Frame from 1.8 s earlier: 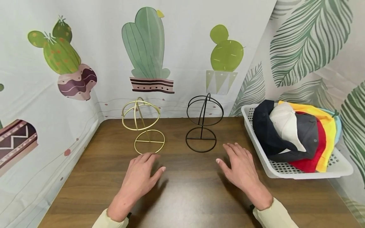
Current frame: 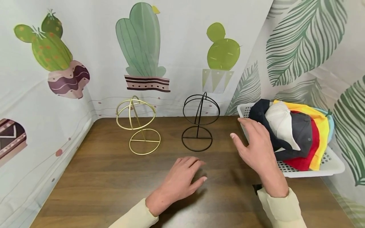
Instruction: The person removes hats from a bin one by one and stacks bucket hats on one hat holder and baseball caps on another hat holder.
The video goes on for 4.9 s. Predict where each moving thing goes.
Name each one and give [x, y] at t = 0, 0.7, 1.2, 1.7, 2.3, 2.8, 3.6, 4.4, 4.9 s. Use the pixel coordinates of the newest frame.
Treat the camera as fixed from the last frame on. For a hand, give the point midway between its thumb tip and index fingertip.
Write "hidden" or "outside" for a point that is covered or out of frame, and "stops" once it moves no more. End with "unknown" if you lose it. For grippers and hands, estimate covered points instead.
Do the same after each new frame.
navy baseball cap with white R: [259, 114] [259, 114] [259, 114] [259, 114] [259, 114] [259, 114] [262, 123] [272, 124] [276, 125]
left hand: [201, 170] [219, 165] [237, 164] [251, 168] [256, 168] [256, 167] [256, 166] [259, 168] [259, 168]
right hand: [232, 127] [242, 120] [249, 116] [251, 116] [251, 118] [254, 118] [263, 119] [273, 116] [278, 115]

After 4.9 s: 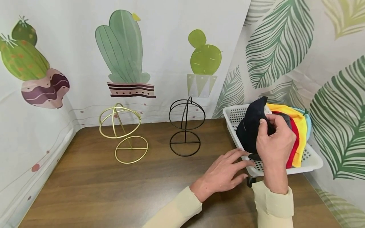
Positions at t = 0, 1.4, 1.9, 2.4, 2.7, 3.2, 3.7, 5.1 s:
navy baseball cap with white R: [252, 125] [259, 127] [261, 128] [259, 135] [258, 135] [250, 138] [243, 140] [226, 147]
left hand: [245, 169] [245, 169] [245, 169] [243, 170] [242, 170] [241, 170] [234, 171] [193, 150]
right hand: [259, 116] [275, 117] [279, 117] [278, 118] [278, 120] [270, 121] [263, 123] [250, 125]

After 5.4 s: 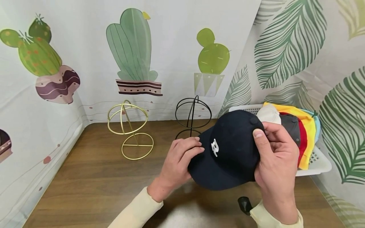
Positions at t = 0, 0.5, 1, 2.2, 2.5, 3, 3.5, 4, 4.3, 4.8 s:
navy baseball cap with white R: [228, 149] [222, 147] [219, 145] [207, 126] [199, 128] [196, 128] [197, 128] [200, 124] stops
left hand: [199, 152] [194, 155] [188, 154] [180, 145] [176, 139] [173, 135] [173, 136] [171, 137] [169, 137] [168, 136]
right hand: [251, 126] [247, 126] [249, 127] [236, 130] [223, 134] [217, 136] [224, 135] [237, 127] [243, 125] [253, 123]

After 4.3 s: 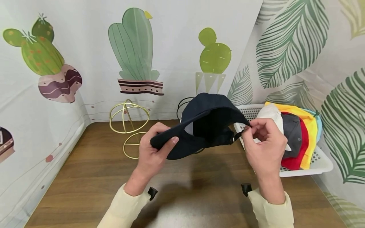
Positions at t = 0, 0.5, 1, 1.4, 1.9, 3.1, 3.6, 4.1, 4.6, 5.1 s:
navy baseball cap with white R: [204, 124] [204, 124] [206, 123] [205, 122] [202, 121] [199, 126] [207, 136] [209, 142] [212, 141] [211, 145]
left hand: [171, 136] [170, 135] [168, 134] [167, 134] [169, 137] [171, 145] [192, 156] [203, 168] [211, 189] [165, 132]
right hand: [245, 125] [255, 122] [260, 122] [259, 123] [248, 125] [223, 132] [234, 122] [240, 125] stops

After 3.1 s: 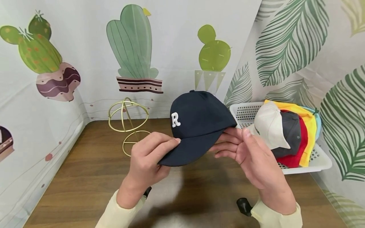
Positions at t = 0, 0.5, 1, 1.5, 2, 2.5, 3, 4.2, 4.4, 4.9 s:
navy baseball cap with white R: [198, 125] [206, 135] [209, 140] [212, 140] [210, 143] [209, 145] [201, 150] [196, 132] [196, 128] [194, 118]
left hand: [171, 144] [191, 154] [202, 166] [210, 187] [164, 131] [171, 129] [166, 124] [162, 107] [163, 106] [164, 95]
right hand: [223, 130] [234, 120] [239, 123] [242, 126] [241, 124] [239, 123] [232, 119] [222, 103] [222, 100] [220, 93]

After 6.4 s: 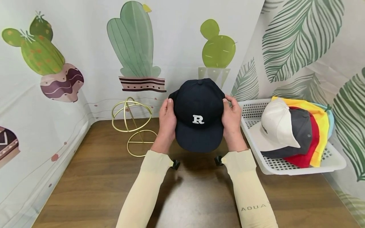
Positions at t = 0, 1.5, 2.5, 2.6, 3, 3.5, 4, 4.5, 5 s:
navy baseball cap with white R: [199, 115] [197, 126] [197, 125] [197, 124] [197, 123] stops
left hand: [170, 98] [173, 119] [173, 119] [172, 121] [171, 119] [170, 115] [173, 114] [194, 122] [220, 141]
right hand: [219, 97] [214, 115] [218, 120] [218, 120] [218, 119] [222, 114] [226, 112] [232, 107] [244, 103]

